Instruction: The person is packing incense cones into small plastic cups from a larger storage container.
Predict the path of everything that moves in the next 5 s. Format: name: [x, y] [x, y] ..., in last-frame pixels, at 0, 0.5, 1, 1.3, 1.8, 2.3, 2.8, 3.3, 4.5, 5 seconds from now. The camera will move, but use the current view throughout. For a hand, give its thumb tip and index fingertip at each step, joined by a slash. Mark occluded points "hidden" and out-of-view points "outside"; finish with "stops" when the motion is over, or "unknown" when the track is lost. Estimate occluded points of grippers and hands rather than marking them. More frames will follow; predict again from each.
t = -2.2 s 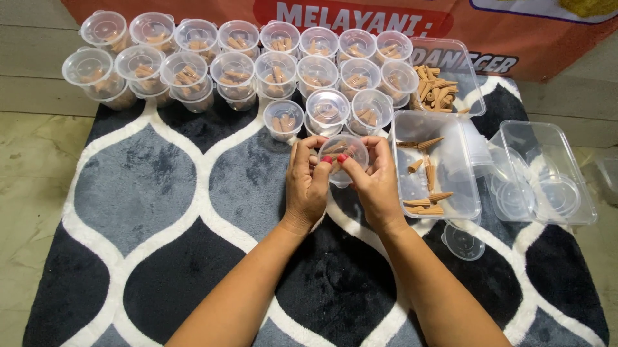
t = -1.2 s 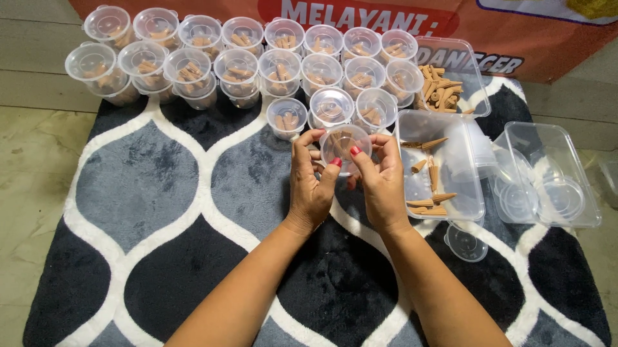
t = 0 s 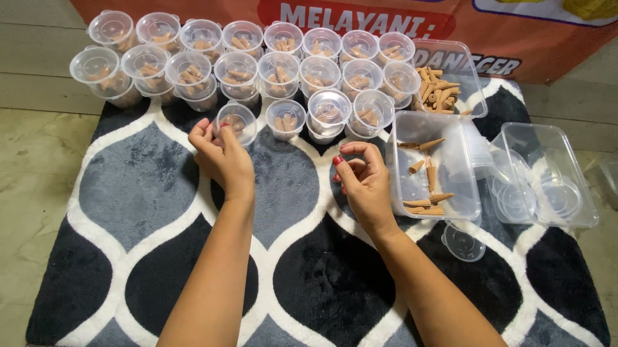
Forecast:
small clear plastic cup: hidden hidden hidden hidden hidden hidden [499, 202] [516, 197] [358, 175] [345, 179]
brown incense cone: [416, 167] [416, 167] [416, 167] [416, 167] [416, 167] [416, 167] [416, 167] [416, 167] [420, 151] [387, 171]
left hand: [223, 130]/[209, 125] [197, 131]/[191, 123] [202, 136]/[195, 131] [212, 140]/[201, 132] [219, 144]/[213, 129] [221, 144]/[213, 128] [253, 154]/[238, 127] [367, 226]/[324, 155] [364, 200]/[358, 149] [356, 201]/[351, 156]
right hand: [336, 159]/[340, 153] [338, 159]/[340, 154] [402, 159]/[409, 159] [547, 174]/[556, 173] [486, 174]/[492, 167] [495, 167]/[490, 175] [528, 199]/[509, 191] [552, 198]/[550, 187] [438, 162]/[422, 168] [367, 207]/[373, 212]

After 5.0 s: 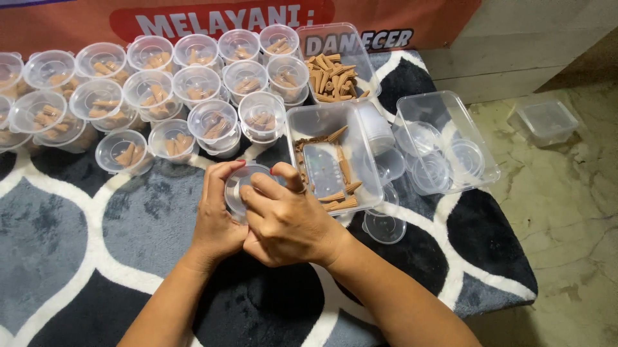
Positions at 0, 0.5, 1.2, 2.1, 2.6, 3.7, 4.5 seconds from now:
small clear plastic cup: [243, 191] [253, 190] [251, 185] [257, 196] [258, 192] [255, 185] [252, 184]
brown incense cone: [278, 174] [257, 199] [256, 195] [260, 205] [260, 202] [259, 197] [255, 196]
brown incense cone: [352, 187] [352, 185] [350, 182] [252, 200] [256, 196] [255, 192] [250, 190]
left hand: [264, 209]/[241, 166] [265, 211]/[242, 163] [265, 210]/[239, 159] [276, 219]/[255, 168] [269, 213]/[247, 164] [269, 210]/[243, 160] [267, 208]/[240, 157]
right hand: [249, 222]/[261, 224] [284, 198]/[292, 192] [360, 176]/[363, 181] [261, 191]/[270, 199] [322, 177]/[325, 179] [335, 147]/[336, 153] [334, 176]/[330, 176]

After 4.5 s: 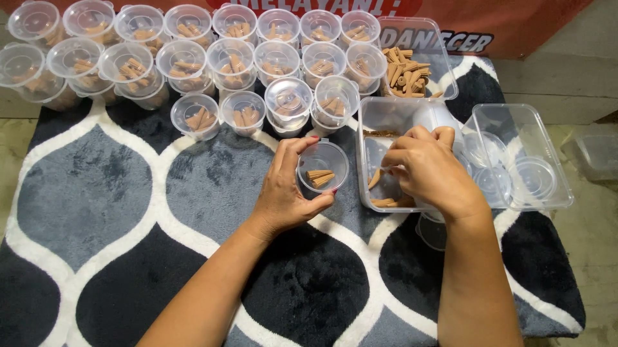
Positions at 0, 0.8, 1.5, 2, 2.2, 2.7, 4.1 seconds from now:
small clear plastic cup: [323, 168] [333, 177] [329, 182] [332, 177] [330, 174] [330, 176] [325, 176]
brown incense cone: [323, 180] [330, 188] [330, 193] [330, 189] [328, 186] [327, 186] hidden
brown incense cone: hidden [343, 157] [333, 167] [327, 173] [324, 170] [325, 172] [320, 175]
brown incense cone: [375, 178] [375, 178] [375, 178] [375, 178] [388, 170] [391, 168] hidden
left hand: [332, 194]/[318, 139] [339, 201]/[328, 147] [345, 209]/[337, 153] [338, 201]/[327, 149] stops
right hand: [395, 175]/[392, 175] [363, 159]/[355, 159] [340, 176]/[341, 186] [415, 169]/[399, 174] [398, 181]/[402, 190] [392, 177]/[401, 189] [332, 191]/[330, 192]

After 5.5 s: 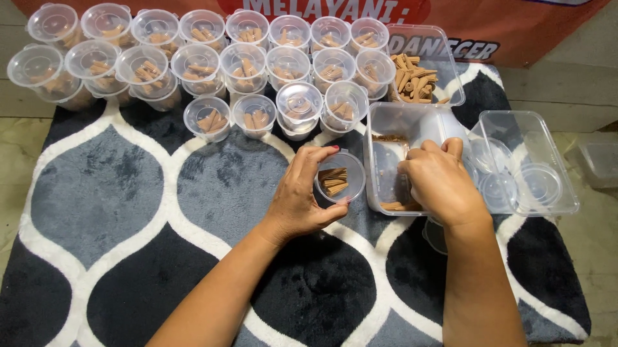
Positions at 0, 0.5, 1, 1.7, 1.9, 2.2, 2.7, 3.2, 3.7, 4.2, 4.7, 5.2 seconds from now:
small clear plastic cup: [340, 177] [341, 178] [336, 175] [327, 171] [323, 166] [305, 145] [298, 144] [294, 144] [298, 141] [295, 157] [302, 161] [305, 161]
round clear plastic lid: [436, 237] [436, 237] [433, 245] [431, 257] [368, 259] [283, 149] [275, 141] [288, 140] [294, 139] [290, 156] [297, 159] [299, 159]
left hand: [348, 203]/[337, 150] [349, 203]/[339, 150] [342, 200]/[332, 148] [334, 195]/[320, 144] [336, 187]/[309, 131] [306, 157]/[288, 125] [297, 156]/[278, 130] [302, 157]/[282, 127] [261, 145]/[284, 117] [281, 140]/[291, 128] [300, 149]/[296, 130] [304, 150]/[296, 135]
right hand: [424, 179]/[414, 184] [389, 144]/[390, 142] [376, 160]/[381, 164] [433, 268]/[432, 272] [377, 277]/[379, 279] [292, 163]/[291, 170] [272, 166]/[273, 163] [283, 167]/[288, 166] [288, 165]/[295, 164] [339, 147]/[323, 137] [324, 148]/[316, 138] [321, 150]/[320, 134]

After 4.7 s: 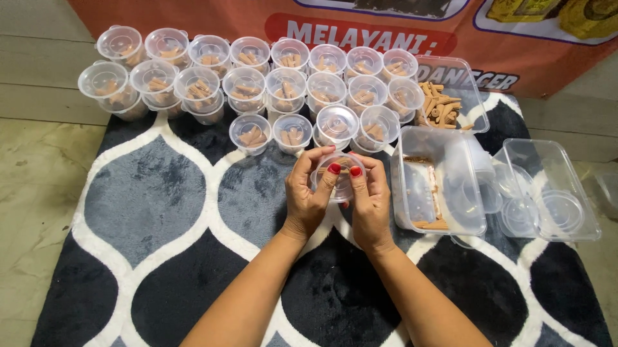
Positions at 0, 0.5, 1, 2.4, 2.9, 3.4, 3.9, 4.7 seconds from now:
small clear plastic cup: [338, 177] [341, 178] [344, 173] [346, 187] [359, 173] [355, 167] [346, 173] [349, 168]
round clear plastic lid: [338, 175] [341, 176] [344, 171] [346, 184] [359, 171] [355, 165] [346, 172] [349, 166]
left hand: [338, 167]/[334, 149] [341, 168]/[334, 154] [338, 168]/[321, 136] [328, 175]/[338, 168] [340, 178]/[337, 163] [329, 176]/[324, 156] [320, 172]/[326, 152] [339, 183]/[326, 158]
right hand: [359, 167]/[351, 157] [358, 169]/[355, 154] [361, 166]/[358, 154] [371, 179]/[347, 164] [401, 171]/[379, 150] [366, 162]/[367, 155] [353, 166]/[360, 158] [356, 164]/[363, 158]

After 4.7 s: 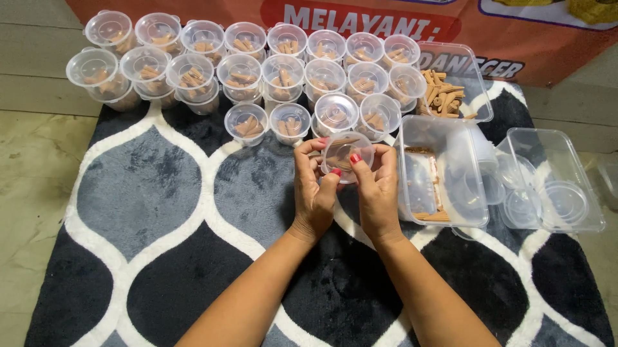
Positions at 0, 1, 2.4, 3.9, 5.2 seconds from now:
left hand: [338, 174]/[324, 148] [322, 168]/[322, 143] [337, 164]/[324, 143] [321, 165]/[324, 148] [336, 168]/[329, 147]

